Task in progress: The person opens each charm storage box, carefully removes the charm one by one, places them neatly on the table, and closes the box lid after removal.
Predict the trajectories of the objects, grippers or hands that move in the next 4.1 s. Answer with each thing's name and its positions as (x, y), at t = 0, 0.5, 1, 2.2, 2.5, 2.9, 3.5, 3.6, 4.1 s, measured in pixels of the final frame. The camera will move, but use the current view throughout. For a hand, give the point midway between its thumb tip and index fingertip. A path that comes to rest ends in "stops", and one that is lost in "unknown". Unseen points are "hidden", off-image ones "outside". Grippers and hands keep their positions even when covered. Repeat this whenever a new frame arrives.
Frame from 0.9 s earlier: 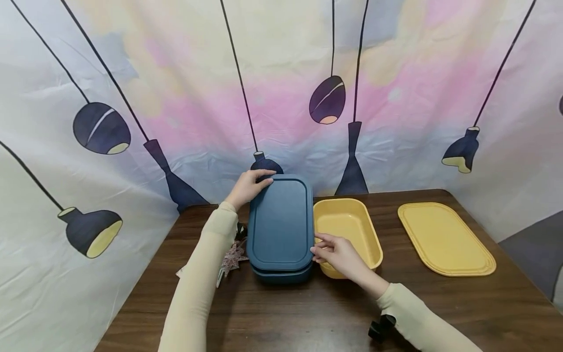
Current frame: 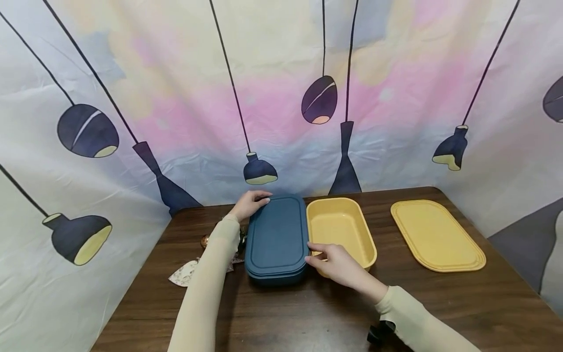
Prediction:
left hand: (264, 198) (264, 204) (265, 207) (265, 201) (280, 194) (318, 187) (391, 209) (404, 221) (424, 263)
right hand: (298, 251) (296, 257) (295, 265) (303, 246) (334, 220) (387, 199) (440, 206) (446, 211) (459, 226)

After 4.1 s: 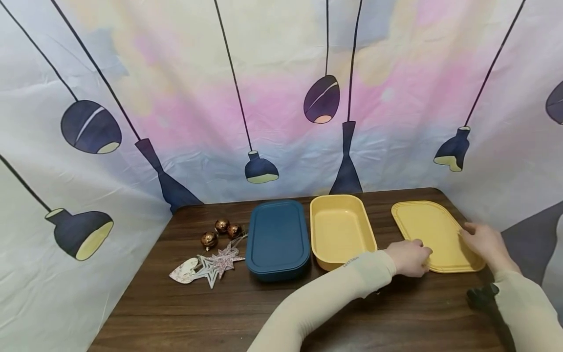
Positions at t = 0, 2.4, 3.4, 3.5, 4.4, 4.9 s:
yellow box lid: (436, 236) (446, 210) (381, 183) (374, 184) (341, 215) (344, 218)
left hand: (425, 263) (408, 202) (343, 154) (336, 151) (311, 180) (313, 189)
right hand: (459, 227) (436, 217) (404, 217) (399, 218) (361, 240) (362, 238)

